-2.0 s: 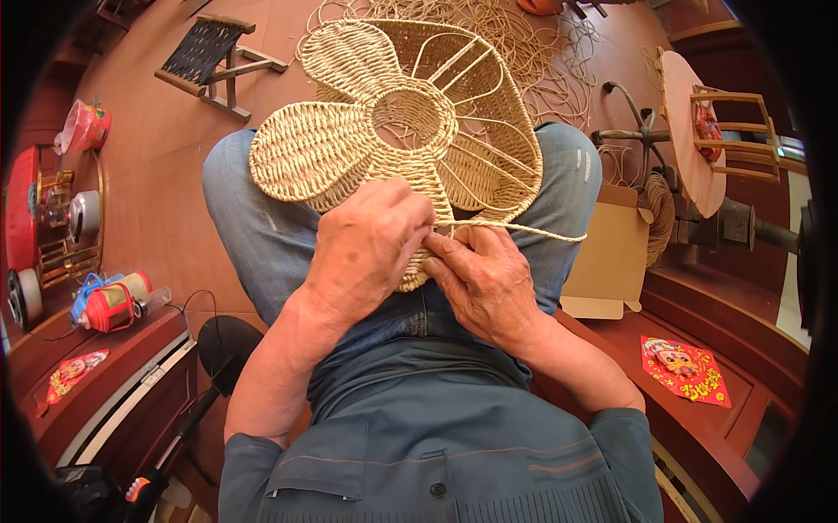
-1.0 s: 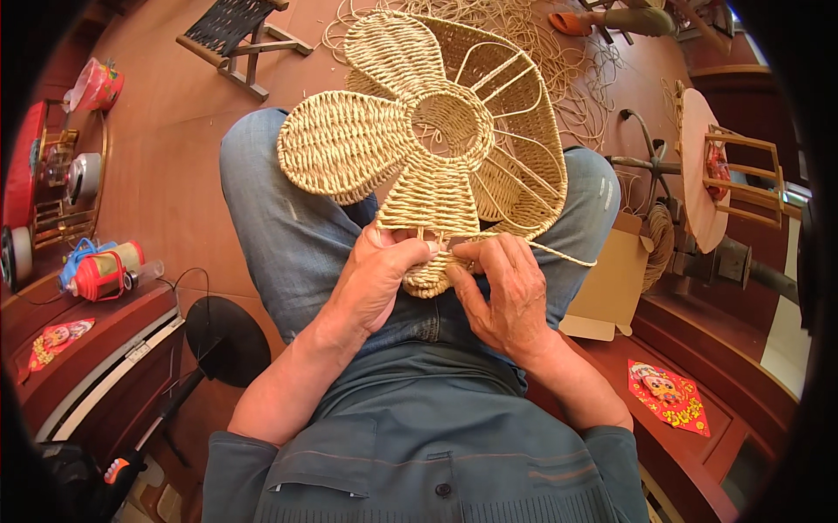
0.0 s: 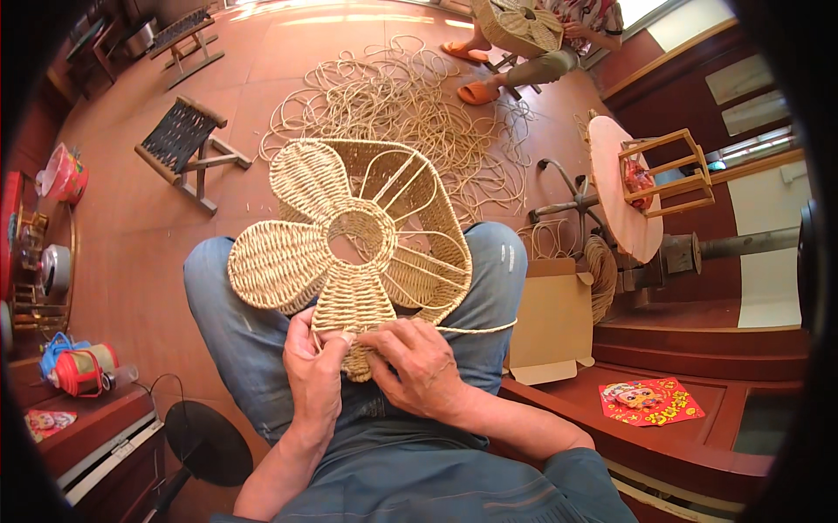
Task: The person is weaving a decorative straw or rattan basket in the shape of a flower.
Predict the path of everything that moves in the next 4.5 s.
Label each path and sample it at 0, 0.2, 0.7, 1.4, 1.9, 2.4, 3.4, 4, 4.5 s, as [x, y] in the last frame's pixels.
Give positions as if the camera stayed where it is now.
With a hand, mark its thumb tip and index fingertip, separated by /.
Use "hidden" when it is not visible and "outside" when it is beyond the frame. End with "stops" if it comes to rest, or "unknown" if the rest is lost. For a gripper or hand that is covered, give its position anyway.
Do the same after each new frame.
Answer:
straw weaving cord: [452, 329] [449, 332] [445, 331] [447, 332] [298, 332] [207, 352] [175, 365] [267, 342] [251, 331]
left hand: [345, 331]/[332, 307] [340, 334]/[327, 310] [332, 340]/[328, 315] [316, 332]/[333, 318] [269, 331]/[276, 310] [88, 332]/[99, 330] [30, 381]/[35, 389] [235, 360]/[243, 365] [321, 336]/[321, 308]
right hand: [375, 356]/[366, 339] [368, 359]/[360, 338] [357, 362]/[349, 340] [350, 363]/[348, 344] [348, 358]/[343, 337] [311, 359]/[317, 353] [321, 346]/[335, 345] [326, 346]/[335, 338] [333, 356]/[335, 347]

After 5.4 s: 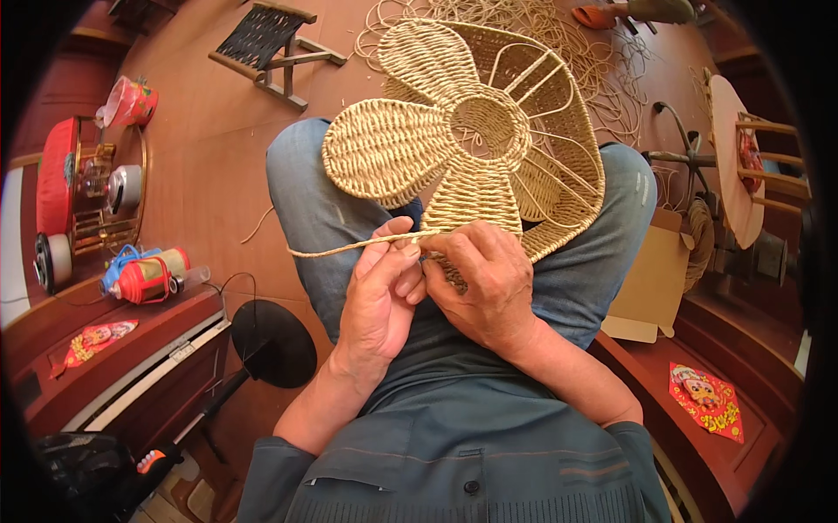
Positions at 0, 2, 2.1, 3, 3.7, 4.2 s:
straw weaving cord: [347, 246] [353, 218] [354, 220] [353, 224] [357, 240] [365, 275]
left hand: [406, 249]/[406, 222] [428, 259]/[448, 237] [427, 263]/[450, 239] [471, 284]/[468, 253] [449, 285]/[447, 255] [480, 264]/[489, 250]
right hand: [435, 259]/[434, 245] [470, 221]/[485, 221] [469, 220]/[484, 220] [484, 250]/[488, 244] [481, 258]/[487, 254] [504, 268]/[508, 258]

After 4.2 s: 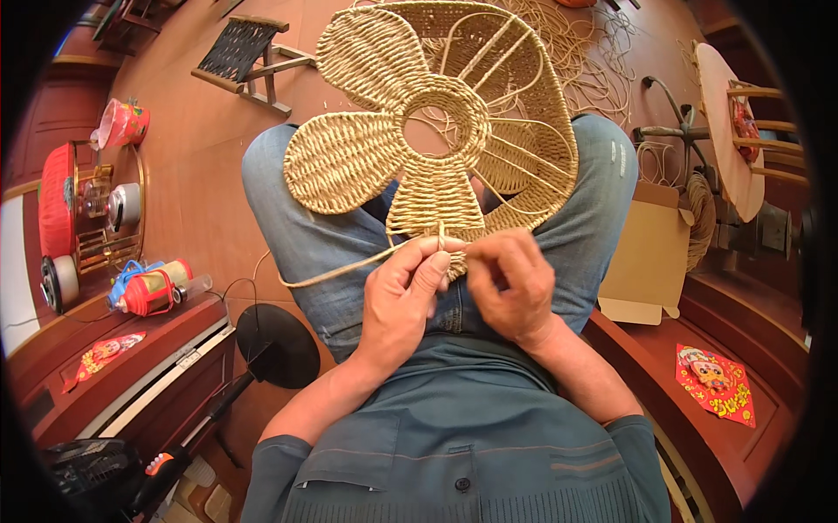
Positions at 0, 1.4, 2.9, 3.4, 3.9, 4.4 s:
straw weaving cord: [334, 272] [354, 264] [551, 206] [552, 210] stops
left hand: [445, 254]/[456, 239] [456, 241]/[464, 214] [459, 229]/[448, 230] [456, 227]/[447, 224] [457, 242]/[465, 231] [471, 238]/[473, 227]
right hand: [476, 256]/[476, 246] [496, 227]/[492, 188] [625, 224]/[622, 206] [476, 241]/[483, 230] [476, 229]/[470, 200] [489, 236]/[470, 210]

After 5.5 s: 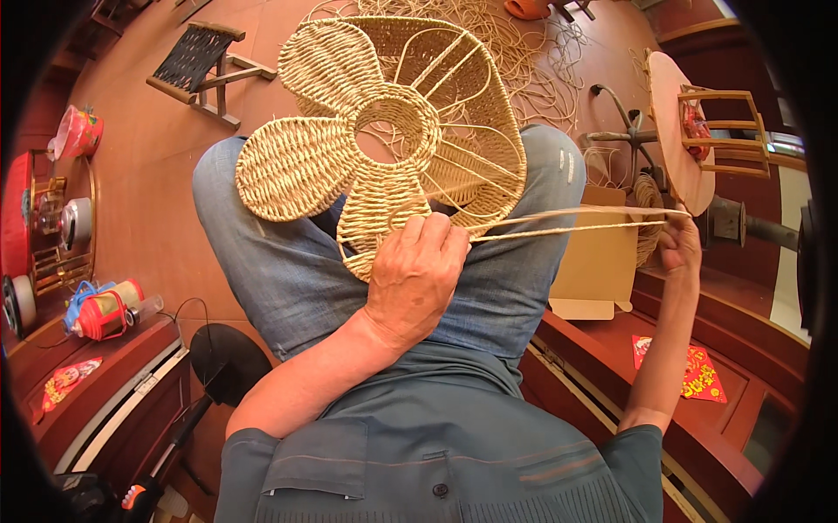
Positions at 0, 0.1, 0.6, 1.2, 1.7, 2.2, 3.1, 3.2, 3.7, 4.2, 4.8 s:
straw weaving cord: [576, 228] [586, 237] [533, 184] [511, 184] [502, 224] [495, 213] [493, 214] [494, 220] [495, 224] [503, 224] [505, 227]
left hand: [465, 250]/[456, 242] [468, 251]/[456, 245] [412, 234]/[401, 233] [400, 235]/[391, 229] [398, 241]/[398, 232] [380, 248]/[380, 241] [385, 249]/[383, 240] [384, 250]/[383, 239] [382, 251]/[380, 242] [382, 247]/[376, 247] [382, 255]/[372, 251]
right hand: [672, 209]/[681, 212] [692, 225]/[698, 229] [658, 205]/[659, 191] [432, 268]/[425, 238] [416, 270]/[419, 244] [410, 281]/[410, 239] [417, 284]/[410, 242] [414, 282]/[408, 241] [408, 290]/[399, 248] [405, 287]/[390, 249] [406, 288]/[397, 241]

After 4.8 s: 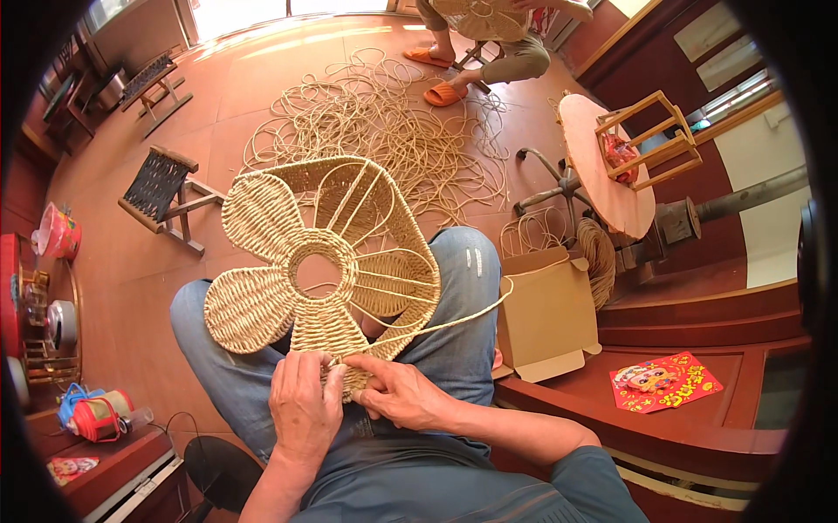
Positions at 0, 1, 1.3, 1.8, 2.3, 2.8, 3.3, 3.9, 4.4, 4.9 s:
flower-shaped woven basket: [325, 272] [317, 278] [316, 277] [316, 279] [315, 280] [311, 282] [318, 277] [310, 284] [311, 281] [320, 275]
straw weaving cord: [435, 327] [409, 346] [265, 356] [283, 344] [297, 325] [263, 384] [205, 406] [201, 370] [233, 350] [243, 368]
left hand: [333, 371]/[323, 369] [281, 359]/[279, 350] [198, 316]/[198, 305] [305, 366]/[295, 358] [303, 371]/[301, 353] [198, 396]/[198, 380] [88, 411]/[96, 415] [99, 405]/[100, 401] [303, 391]/[307, 367] [300, 381]/[305, 361]
right hand: [360, 394]/[346, 356] [347, 390]/[327, 361] [331, 402]/[312, 366] [327, 399]/[314, 371] [330, 392]/[324, 368] [323, 392]/[312, 374] [283, 393]/[289, 389] [315, 360]/[325, 355] [319, 355]/[330, 351] [316, 360]/[320, 355]

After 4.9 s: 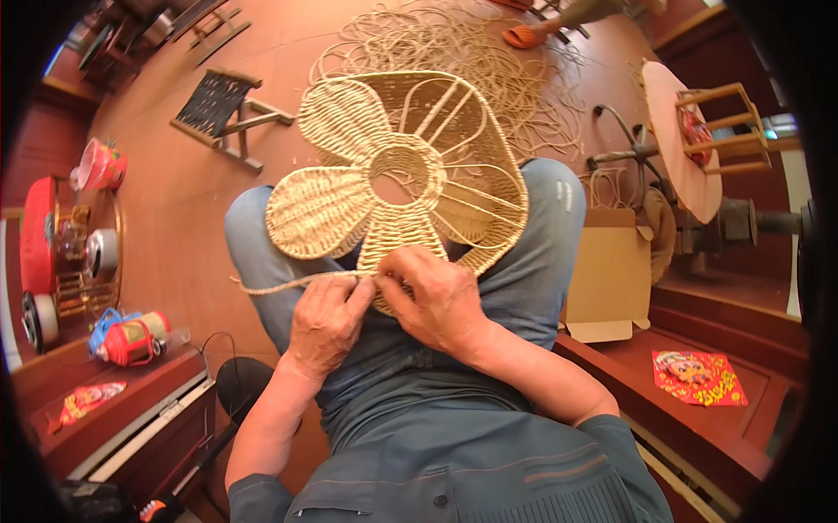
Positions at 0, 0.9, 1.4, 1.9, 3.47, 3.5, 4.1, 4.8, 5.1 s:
straw weaving cord: [301, 281] [308, 295] [296, 313] [267, 341] [322, 289] [330, 286] [319, 276] [333, 281] [332, 284]
left hand: [360, 301]/[370, 279] [355, 302]/[360, 296] [256, 308]/[259, 300] [193, 387]/[205, 393] [373, 314]/[375, 286] [374, 313]/[376, 287] [367, 306]/[370, 287] [390, 310]/[384, 286] [388, 309]/[386, 284]
right hand: [385, 278]/[391, 272] [395, 289]/[393, 277] [373, 260]/[377, 255] [386, 237]/[394, 232] [397, 268]/[405, 263] [392, 273]/[399, 267] [405, 287]/[413, 282] [388, 291]/[391, 277] [385, 287]/[390, 273]

